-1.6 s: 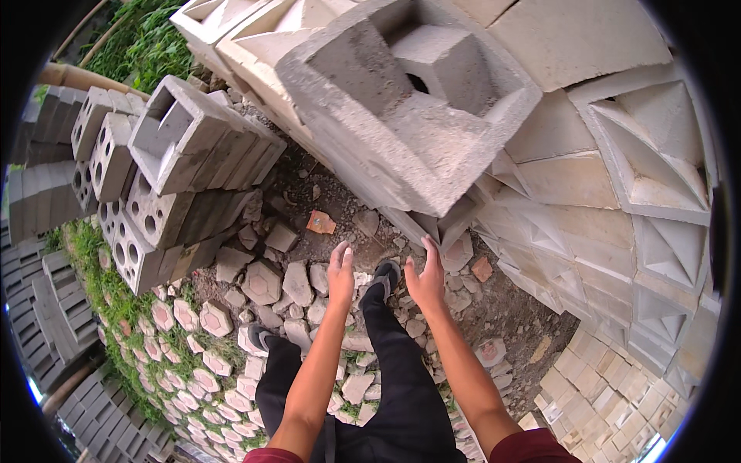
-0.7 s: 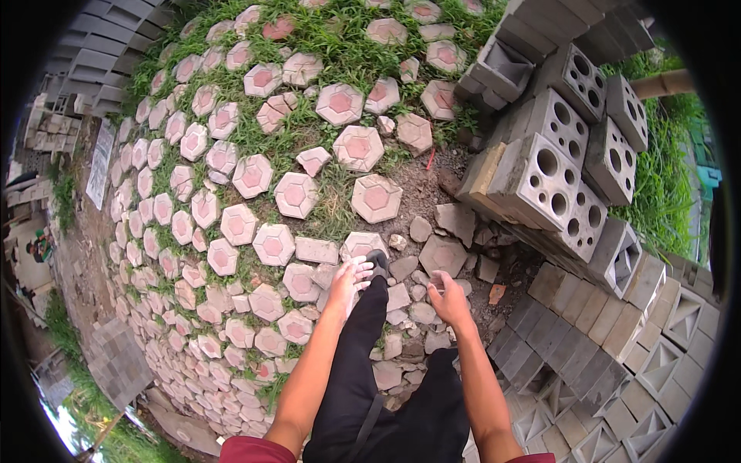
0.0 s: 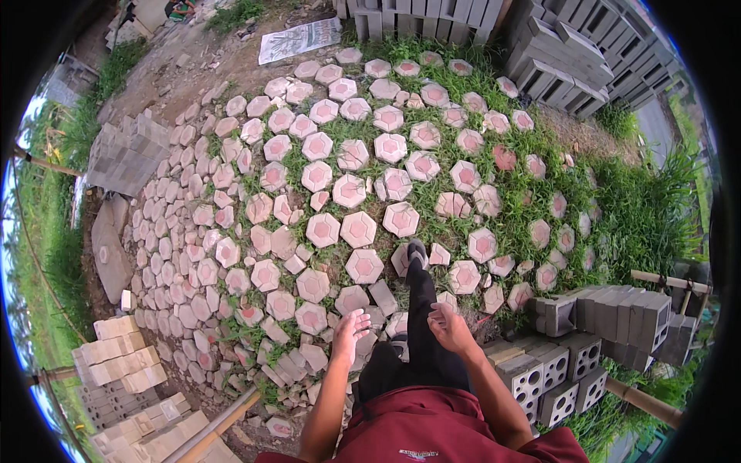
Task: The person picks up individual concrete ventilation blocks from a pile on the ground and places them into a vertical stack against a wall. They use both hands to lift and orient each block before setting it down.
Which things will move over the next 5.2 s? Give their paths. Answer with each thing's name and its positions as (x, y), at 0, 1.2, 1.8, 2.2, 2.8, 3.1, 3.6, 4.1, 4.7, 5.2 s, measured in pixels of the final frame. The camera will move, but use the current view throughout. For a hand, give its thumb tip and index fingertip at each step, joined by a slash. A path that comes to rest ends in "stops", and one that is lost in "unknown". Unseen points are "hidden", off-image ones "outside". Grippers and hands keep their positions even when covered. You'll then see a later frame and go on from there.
left hand: (353, 314)/(362, 310) (263, 116)/(272, 115) (214, 101)/(221, 100) (200, 74)/(206, 74) (175, 75)/(180, 74) (147, 85)/(152, 84) (125, 101)/(130, 100) (112, 123)/(115, 121) (106, 136)/(110, 134) (109, 152)/(114, 156)
right hand: (431, 320)/(434, 308) (310, 93)/(312, 97) (243, 74)/(245, 77) (219, 48)/(220, 51) (189, 57)/(193, 57) (164, 65)/(167, 65) (137, 82)/(138, 83) (115, 104)/(117, 105) (112, 118)/(114, 119) (116, 137)/(122, 133)

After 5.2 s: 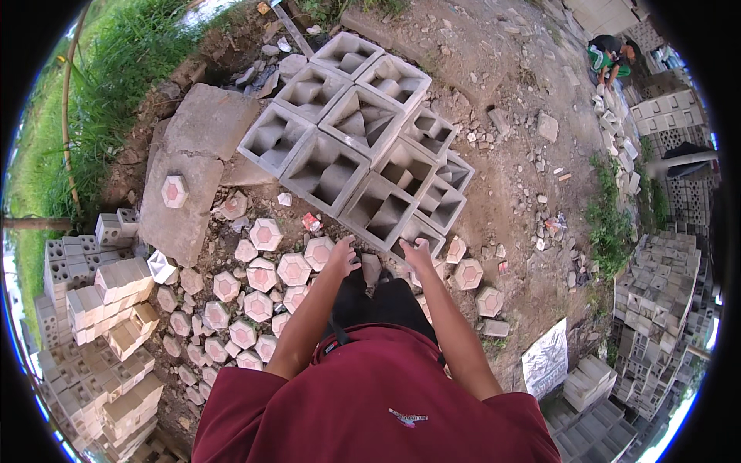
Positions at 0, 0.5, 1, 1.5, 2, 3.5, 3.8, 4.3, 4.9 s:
gray square concrete ventilation block: (377, 211) (379, 214) (384, 220) (422, 282) (457, 338) (501, 461) outside outside outside
left hand: (354, 235)/(352, 239) (352, 227)/(353, 235) (330, 232)/(338, 240) (394, 252)/(409, 265) (460, 300)/(459, 310) (525, 449)/(514, 452) outside outside outside
right hand: (402, 242)/(418, 241) (383, 239)/(406, 236) (393, 247)/(400, 242) (430, 318)/(440, 310) (471, 366)/(459, 349) outside outside outside outside

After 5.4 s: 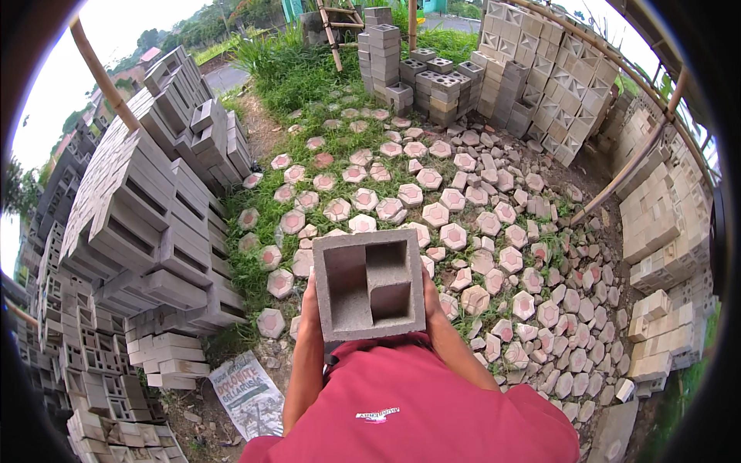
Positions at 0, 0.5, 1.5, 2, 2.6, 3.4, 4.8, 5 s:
gray square concrete ventilation block: (368, 285) (397, 162) (408, 85) (437, 70) (482, 68) (481, 84) (516, 84) (521, 90)
left hand: (314, 271)/(338, 266) (363, 147)/(380, 153) (384, 82)/(394, 90) (420, 63)/(428, 73) (471, 55)/(476, 63) (462, 82)/(464, 90) (504, 87)/(504, 93) (509, 91)/(506, 97)
right hand: (426, 264)/(403, 265) (451, 175)/(435, 171) (437, 105)/(427, 105) (463, 95)/(455, 94) (501, 87)/(500, 86) (498, 104)/(491, 104) (520, 89)/(520, 97) (524, 96)/(523, 100)

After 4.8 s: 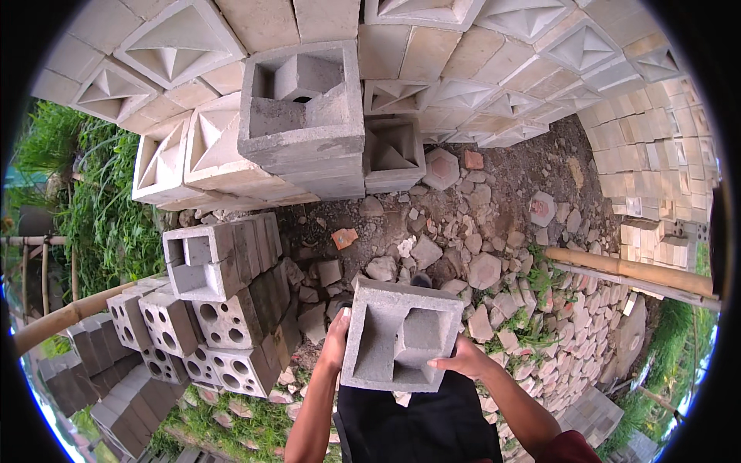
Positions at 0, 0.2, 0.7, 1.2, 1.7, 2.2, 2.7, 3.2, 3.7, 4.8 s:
gray square concrete ventilation block: (401, 336) (416, 296) (431, 187) (404, 141) (397, 141) (407, 141) (416, 150) (416, 150) hidden hidden
left hand: (350, 312)/(359, 308) (363, 284)/(364, 282) (359, 231)/(376, 219) (367, 174)/(371, 157) (362, 177)/(368, 159) (369, 190)/(376, 170) (379, 194)/(387, 188) (351, 300)/(359, 286) (357, 418)/(353, 408) outside
right hand: (436, 364)/(433, 330) (445, 328)/(435, 300) (461, 212)/(455, 209) (431, 160)/(426, 153) (424, 156)/(421, 149) (443, 128)/(435, 140) (443, 131)/(430, 142) (402, 230)/(400, 225) (330, 393)/(331, 389) outside

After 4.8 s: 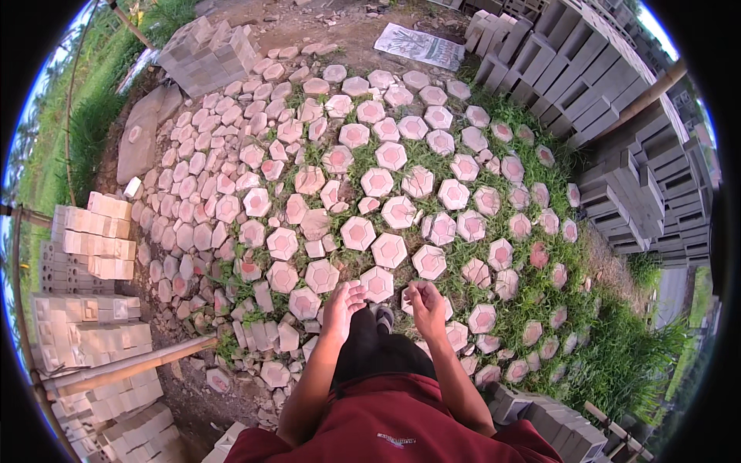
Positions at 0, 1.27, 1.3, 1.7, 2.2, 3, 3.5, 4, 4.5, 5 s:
left hand: (344, 284)/(357, 282) (302, 85)/(311, 88) (303, 81)/(311, 83) (283, 34)/(288, 35) (256, 34)/(262, 34) (208, 40)/(212, 40) (182, 44)/(185, 44) (155, 56)/(159, 56) (160, 52)/(163, 52) (174, 51)/(177, 56)
right hand: (416, 288)/(412, 288) (349, 65)/(349, 72) (347, 62)/(346, 68) (317, 16)/(318, 20) (280, 26)/(282, 30) (228, 24)/(229, 26) (198, 31)/(200, 34) (179, 40)/(181, 43) (183, 43)/(189, 43) (188, 44)/(199, 38)

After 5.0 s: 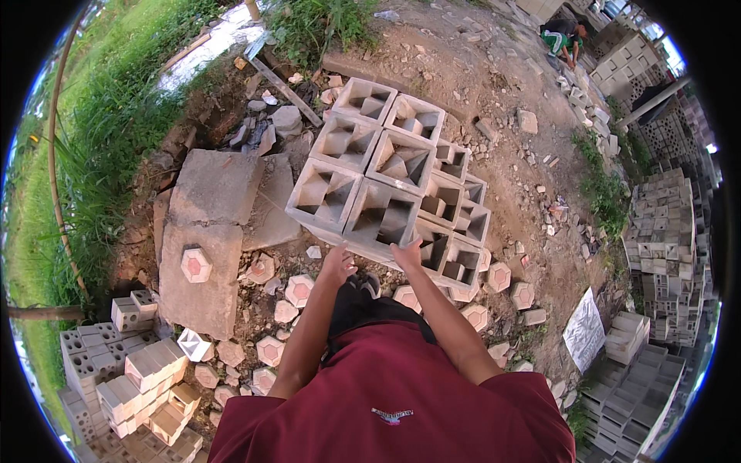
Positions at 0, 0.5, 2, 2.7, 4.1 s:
gray square concrete ventilation block: (382, 220) (384, 221) (398, 268) (463, 332) (505, 446)
left hand: (346, 241)/(348, 247) (355, 233)/(353, 237) (367, 235)/(383, 253) (469, 284)/(462, 298) (534, 435)/(522, 439)
right hand: (392, 244)/(421, 234) (390, 245)/(414, 238) (419, 302)/(438, 278) (481, 369)/(472, 349) outside/(485, 454)

